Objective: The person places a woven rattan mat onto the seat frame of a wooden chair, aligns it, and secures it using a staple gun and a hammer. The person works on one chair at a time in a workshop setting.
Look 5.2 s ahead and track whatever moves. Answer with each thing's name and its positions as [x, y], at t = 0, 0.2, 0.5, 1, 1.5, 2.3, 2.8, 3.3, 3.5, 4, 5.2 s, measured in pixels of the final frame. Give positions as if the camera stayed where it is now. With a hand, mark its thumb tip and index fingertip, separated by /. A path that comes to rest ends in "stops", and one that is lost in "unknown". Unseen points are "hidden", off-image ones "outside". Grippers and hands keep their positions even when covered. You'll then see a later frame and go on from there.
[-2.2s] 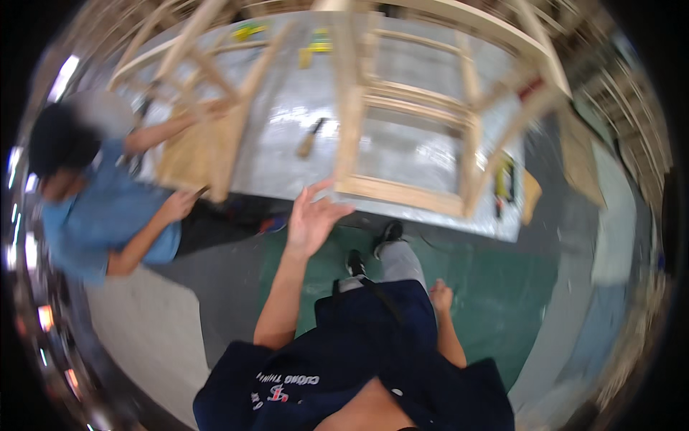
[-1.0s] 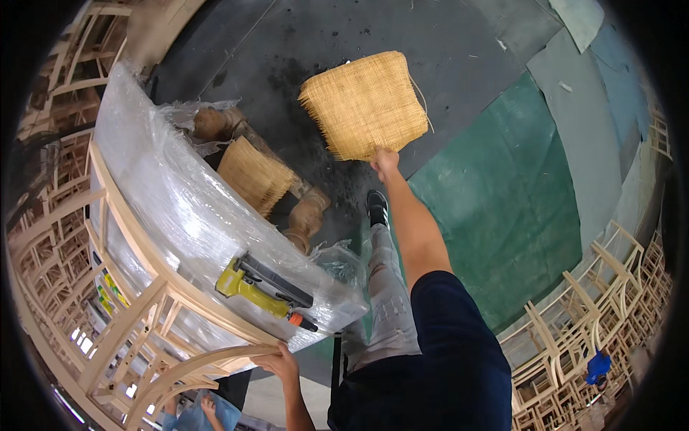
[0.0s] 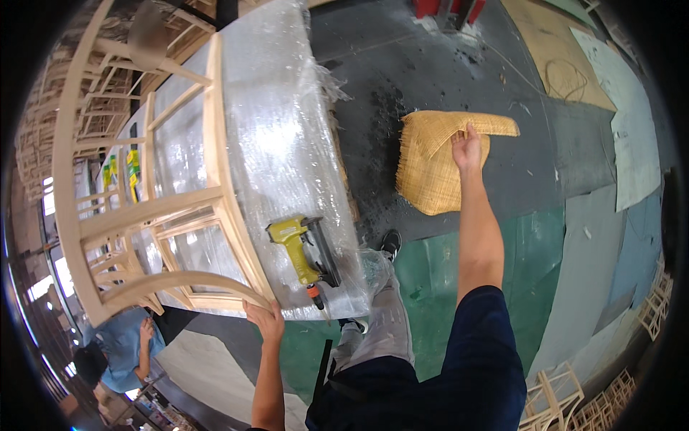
woven rattan mat: [458, 125] [468, 93] [496, 208] [249, 411] [215, 404] [198, 341] [194, 333] [174, 331] [169, 320] [168, 302] [163, 297]
left hand: [273, 299]/[244, 293] [276, 296]/[246, 288] [276, 299]/[250, 294] [258, 418]/[261, 401] [223, 384]/[224, 379] [174, 352]/[174, 344] [169, 315]/[171, 305] [168, 312]/[157, 290] [175, 302]/[162, 282] [176, 285]/[159, 268] [183, 276]/[166, 259]
right hand: [469, 121]/[468, 118] [478, 110]/[479, 105] [510, 237]/[512, 202] [268, 395]/[265, 384] [271, 392]/[271, 389] [197, 291]/[200, 280] [232, 330]/[238, 297] [238, 336]/[232, 320] [223, 323]/[209, 307] [224, 290]/[221, 267] [236, 274]/[235, 253]

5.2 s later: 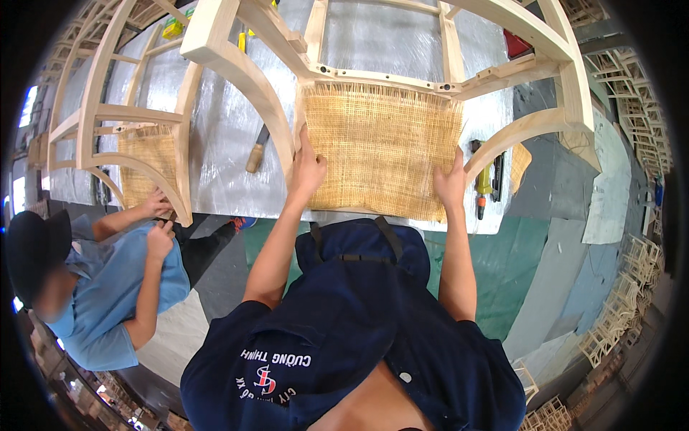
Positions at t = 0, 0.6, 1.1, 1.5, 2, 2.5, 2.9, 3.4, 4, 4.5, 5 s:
left hand: [318, 153]/[307, 121] [319, 149]/[302, 117] [316, 152]/[307, 127] [316, 149]/[304, 132] [328, 157]/[316, 133] [340, 158]/[321, 135] [337, 157]/[318, 134] [336, 156]/[317, 131] [337, 159]/[318, 135] [354, 140]/[355, 114] [359, 199]/[375, 179]
right hand: [439, 164]/[457, 143] [439, 164]/[456, 143] [438, 164]/[462, 147] [440, 165]/[458, 148] [419, 168]/[438, 152] [418, 167]/[437, 150] [415, 166]/[435, 148] [415, 163]/[433, 143] [368, 124]/[375, 100] [371, 122]/[375, 100] [374, 123]/[380, 98]

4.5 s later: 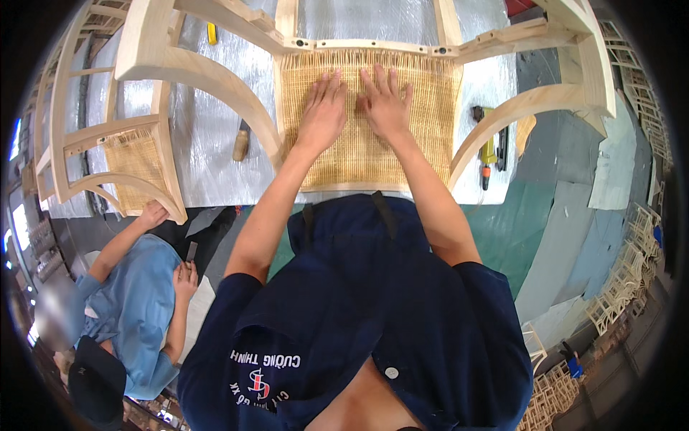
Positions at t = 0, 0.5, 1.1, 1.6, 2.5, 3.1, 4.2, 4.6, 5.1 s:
left hand: [344, 114]/[342, 86] [355, 175]/[371, 154] stops
right hand: [361, 94]/[363, 69] [365, 94]/[368, 66] [367, 62]/[382, 56] [361, 75]/[378, 62] [367, 65]/[375, 61] [366, 60]/[372, 56] [354, 73]/[355, 57] [344, 85]/[338, 63] [346, 75]/[340, 56]

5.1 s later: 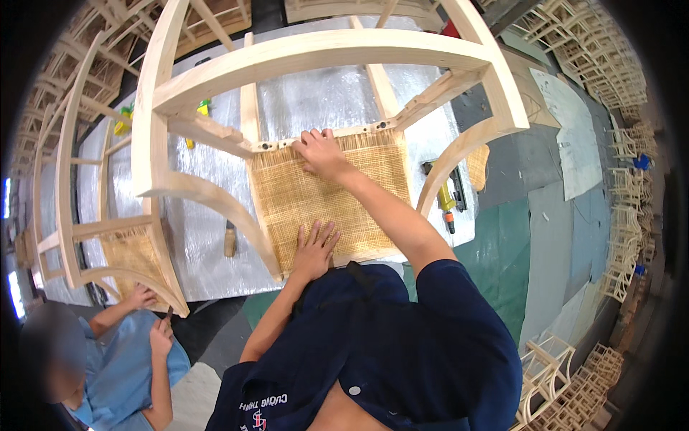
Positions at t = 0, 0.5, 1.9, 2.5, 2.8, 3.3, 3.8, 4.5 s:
left hand: [332, 252]/[340, 230] [330, 255]/[338, 232] [328, 252]/[335, 228] [327, 249]/[332, 227] [325, 265]/[320, 243] [322, 267]/[313, 245] [320, 268]/[312, 245] [349, 265]/[348, 240]
right hand: [307, 166]/[299, 150] [371, 169]/[383, 151] [358, 219]/[357, 194] [368, 245]/[366, 224] stops

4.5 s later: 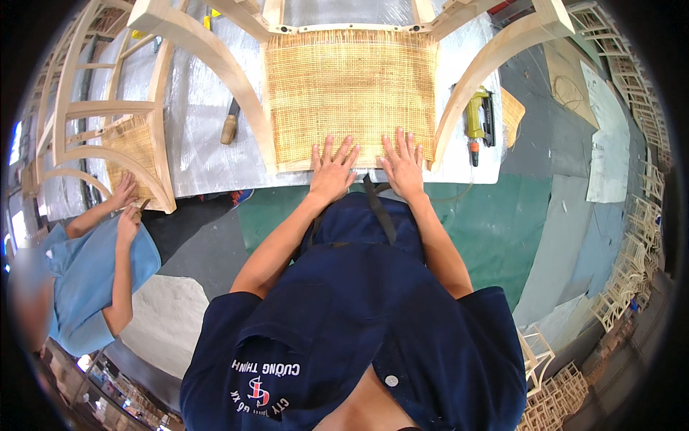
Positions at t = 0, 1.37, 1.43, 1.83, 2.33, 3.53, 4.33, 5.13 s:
left hand: [356, 174]/[359, 146] [323, 121]/[295, 104] [319, 118]/[288, 103] [316, 117]/[286, 103] unknown
right hand: [381, 158]/[384, 134] [396, 133]/[420, 115] [396, 132]/[419, 114] [398, 129]/[419, 113] [398, 132]/[416, 116] [402, 134]/[417, 117] unknown

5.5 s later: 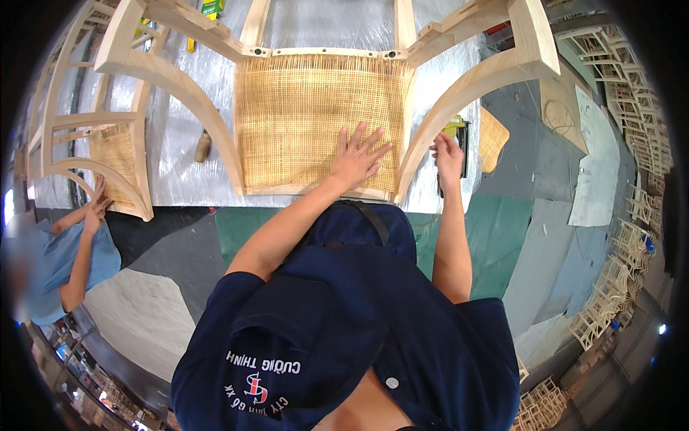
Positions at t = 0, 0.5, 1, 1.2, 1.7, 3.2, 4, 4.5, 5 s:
right hand: [436, 135]/[433, 132] [404, 110]/[405, 108] [404, 118]/[413, 115] [395, 137]/[412, 129] [391, 140]/[410, 131] [396, 137]/[414, 122] [395, 137]/[406, 118] [421, 191]/[422, 186] [392, 186]/[383, 189]

